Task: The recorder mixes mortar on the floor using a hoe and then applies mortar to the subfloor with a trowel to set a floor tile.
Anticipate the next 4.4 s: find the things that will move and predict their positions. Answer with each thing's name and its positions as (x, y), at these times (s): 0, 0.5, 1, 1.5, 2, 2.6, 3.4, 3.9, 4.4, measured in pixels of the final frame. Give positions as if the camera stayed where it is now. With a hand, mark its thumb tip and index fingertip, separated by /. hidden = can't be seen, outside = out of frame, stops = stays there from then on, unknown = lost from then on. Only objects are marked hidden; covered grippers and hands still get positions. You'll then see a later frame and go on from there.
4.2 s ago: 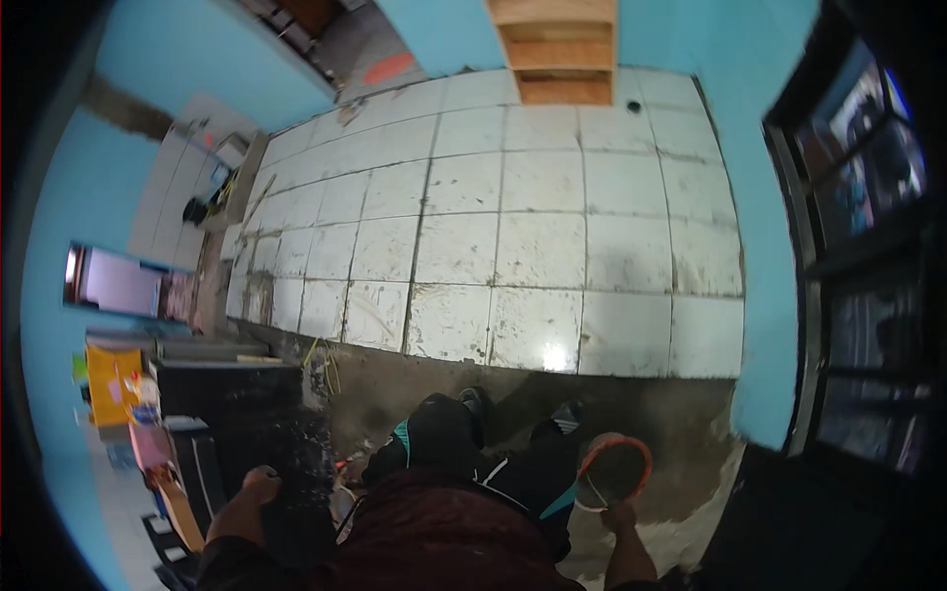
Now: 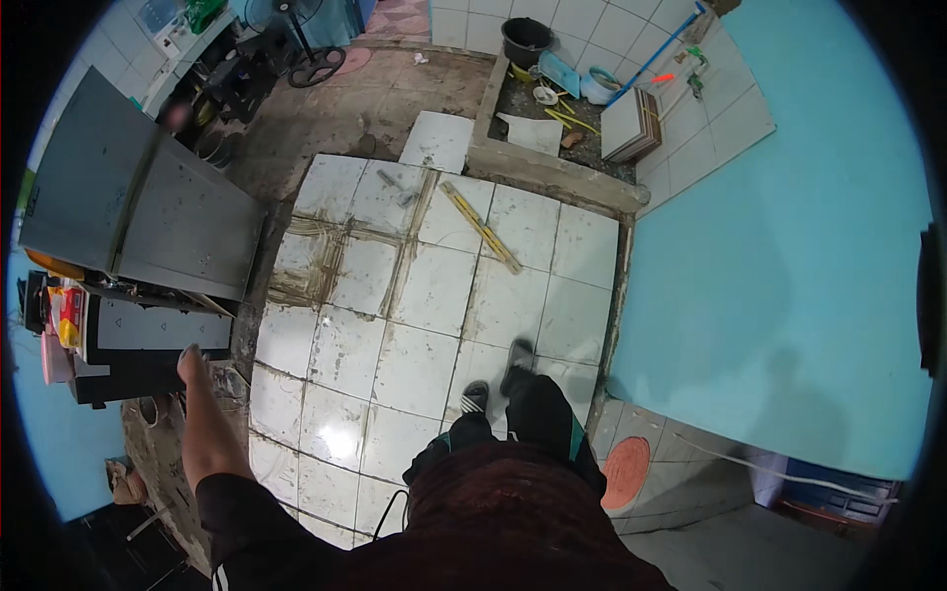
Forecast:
orange bucket of mortar: hidden hidden (627, 297) (598, 253) hidden hidden hidden (319, 39) (253, 100)
left hand: (194, 344)/(196, 343) (206, 426)/(215, 427) (200, 336)/(207, 341) (223, 377)/(220, 378) (166, 286)/(172, 291) (237, 78)/(234, 84) (225, 195)/(224, 200) (359, 99)/(358, 110) (347, 83)/(351, 87)

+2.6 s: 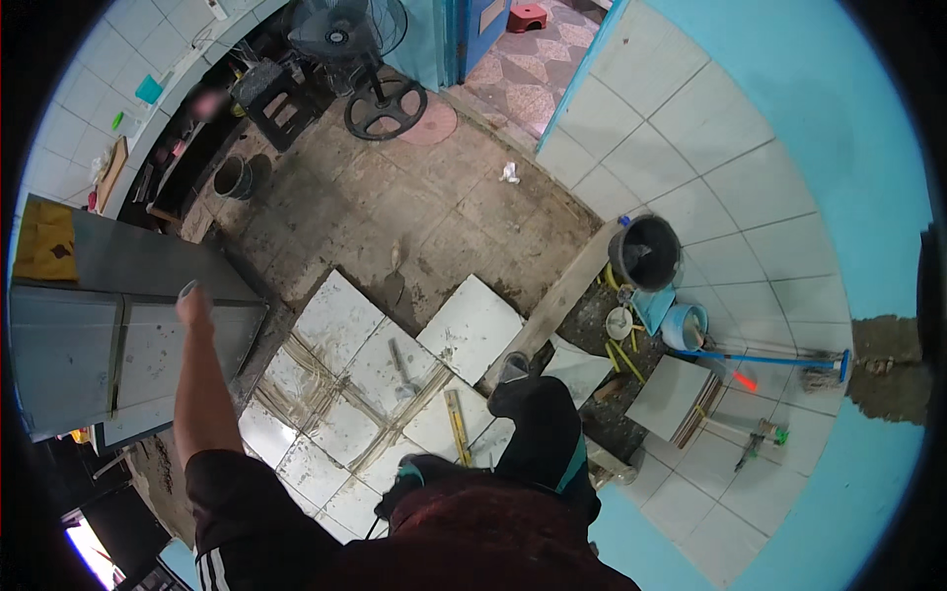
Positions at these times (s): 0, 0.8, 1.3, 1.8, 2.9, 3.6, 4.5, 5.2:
orange bucket of mortar: hidden hidden (363, 141) (278, 165) (267, 211) stops
left hand: (198, 282)/(197, 278) (209, 408)/(209, 409) (361, 372)/(359, 376) (354, 322)/(360, 327) (407, 234)/(412, 248) (537, 171)/(537, 170) (538, 211)/(536, 208) (548, 218)/(547, 220)
right hand: (600, 496)/(574, 493) (598, 209)/(584, 223) (382, 122)/(378, 133) (282, 156)/(286, 159) (310, 179)/(308, 182) (330, 145)/(323, 148) (349, 107)/(345, 108) (350, 120)/(343, 122)

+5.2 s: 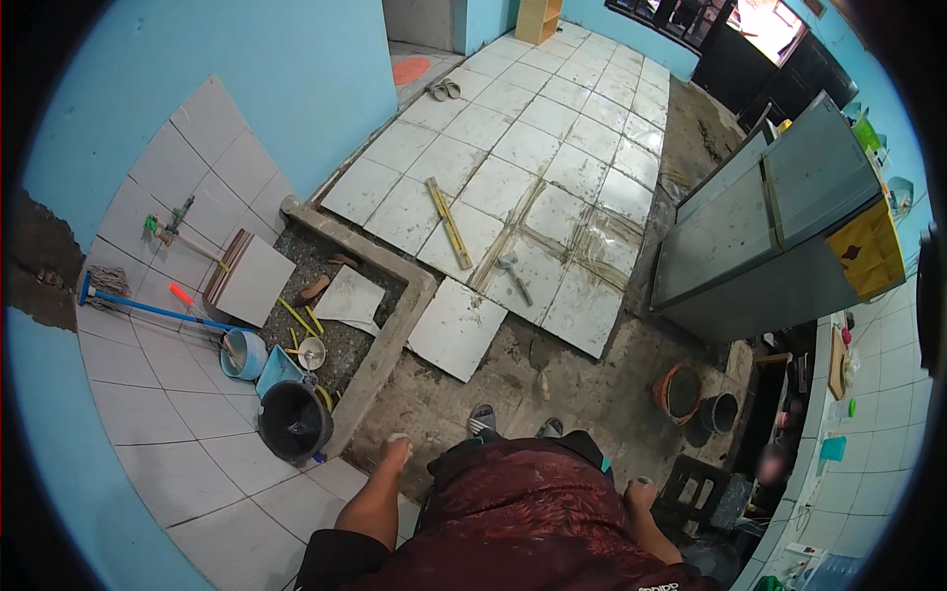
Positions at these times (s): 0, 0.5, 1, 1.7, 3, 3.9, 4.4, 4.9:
left hand: (407, 438)/(408, 436) (407, 461)/(408, 463) (415, 443)/(417, 441) (417, 448)/(418, 446) (477, 376)/(466, 362) (478, 342)/(461, 318) (478, 351)/(466, 333) (474, 352)/(461, 333)
right hand: (633, 482)/(639, 479) (638, 496)/(643, 495) (636, 494)/(642, 495) (643, 482)/(648, 479) (537, 390)/(541, 391) (529, 379)/(526, 380) (536, 377)/(531, 380) (522, 372)/(518, 379)

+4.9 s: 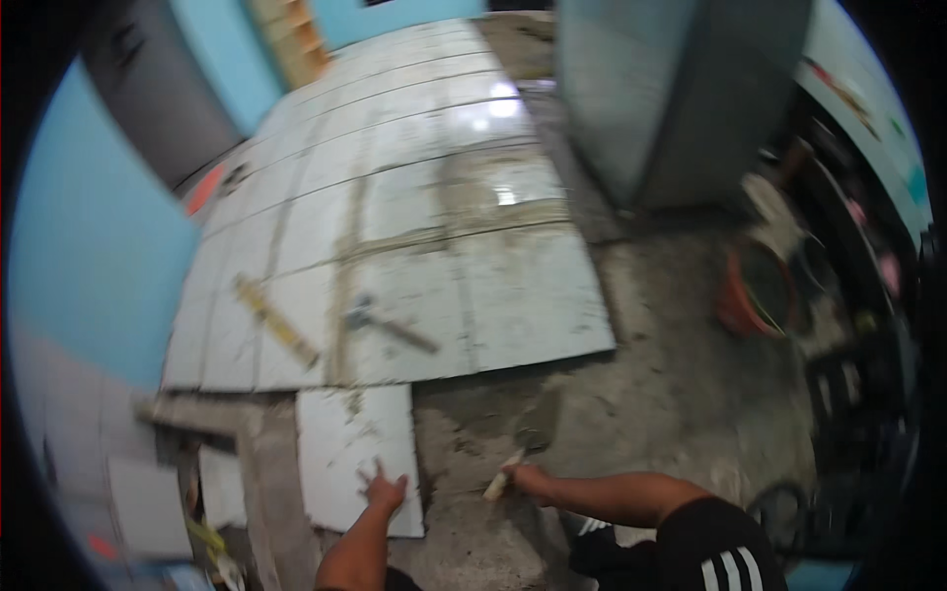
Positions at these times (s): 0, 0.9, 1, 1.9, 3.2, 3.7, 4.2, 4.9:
orange bucket of mortar: (755, 290) (755, 290) (756, 292) (755, 290) (700, 342) stops
trowel with wooden handle: (530, 437) (814, 332) (811, 332) (835, 262) (788, 332) (759, 363) (728, 363) (719, 381)
left hand: (409, 478)/(374, 459) (391, 477)/(360, 452) (394, 476)/(363, 451) (299, 546)/(290, 542) (415, 515)/(398, 495) (426, 518)/(395, 488) unknown
right hand: (502, 466)/(507, 476) (786, 330)/(785, 338) (790, 318)/(784, 323) (803, 263)/(800, 264) (770, 357)/(765, 362) (765, 395)/(773, 385) (730, 374)/(727, 376) (738, 400)/(728, 395)

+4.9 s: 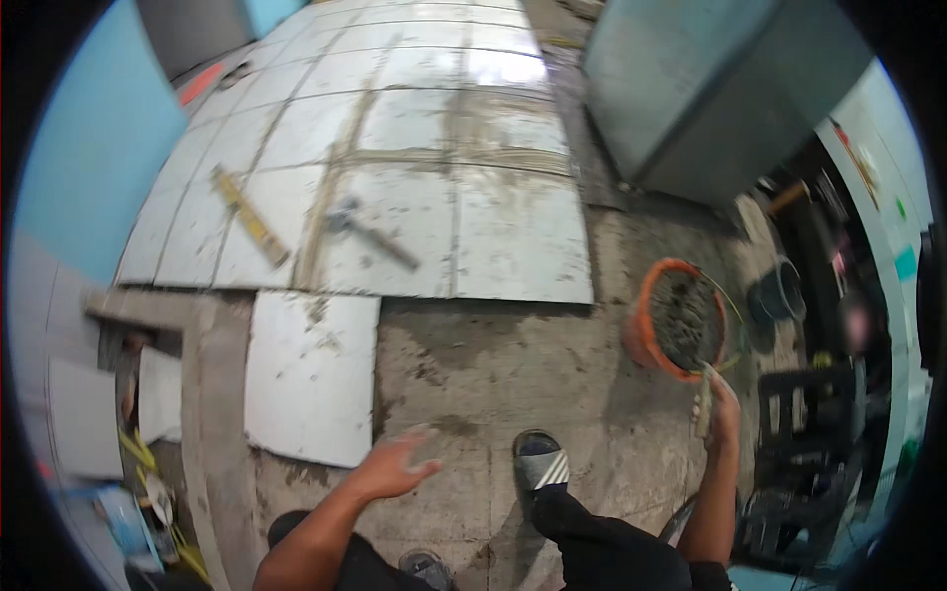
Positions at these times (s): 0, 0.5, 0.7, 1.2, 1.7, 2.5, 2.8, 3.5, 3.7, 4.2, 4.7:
trowel with wooden handle: (698, 352) (548, 287) (443, 323) (391, 360) (412, 352) (405, 359) (389, 368) (396, 367) (402, 368) (430, 370) (399, 350)
left hand: (438, 466)/(426, 433) (467, 453)/(456, 427) (466, 457)/(454, 432) (514, 471)/(512, 443) (515, 454)/(514, 428) (500, 454)/(497, 429) (511, 454)/(506, 430) (505, 467)/(499, 441) (519, 486)/(513, 460) (488, 532)/(482, 516) (504, 525)/(501, 509)
right hand: (714, 374)/(702, 370) (600, 359)/(591, 336) (460, 394)/(467, 362) (405, 412)/(420, 389) (417, 393)/(426, 379) (408, 392)/(418, 385) (393, 390)/(403, 380) (398, 412)/(413, 388) (403, 414)/(417, 389) (415, 407)/(427, 392) (399, 398)/(407, 379)

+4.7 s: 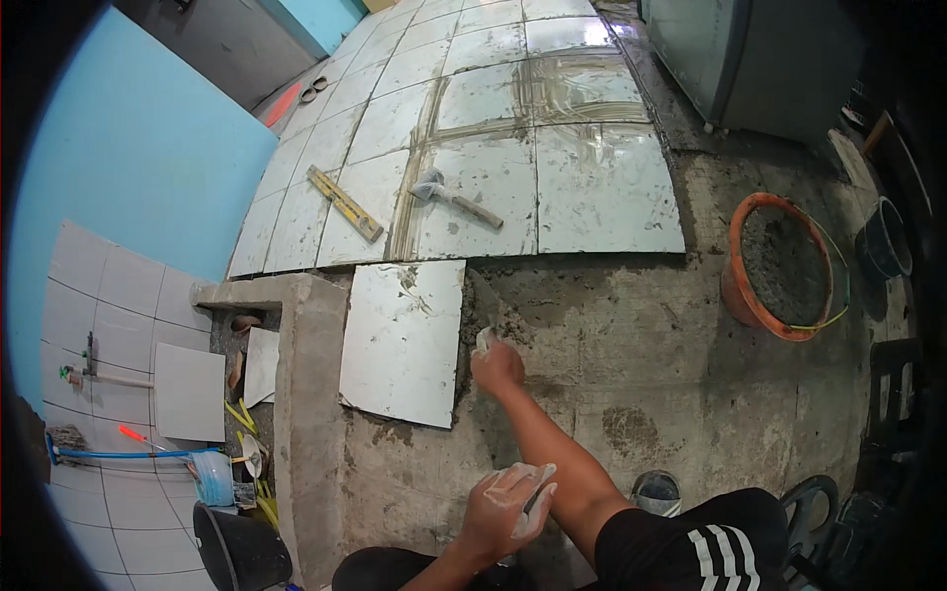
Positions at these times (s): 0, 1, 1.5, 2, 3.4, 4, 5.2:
trowel with wooden handle: (482, 307) (484, 316) (477, 319) (480, 322) (510, 323) (519, 339) (521, 310)
left hand: (549, 489)/(549, 469) (537, 494)/(531, 478) (548, 492)/(545, 476) (553, 486)/(549, 471) (559, 478)/(557, 460) (478, 434)/(482, 434) (446, 425)/(455, 427)
right hand: (481, 355)/(491, 337) (496, 337)/(492, 337) (496, 331)/(489, 334) (504, 329)/(495, 344) (528, 342)/(517, 358) (537, 353)/(530, 367) (566, 346)/(580, 326)

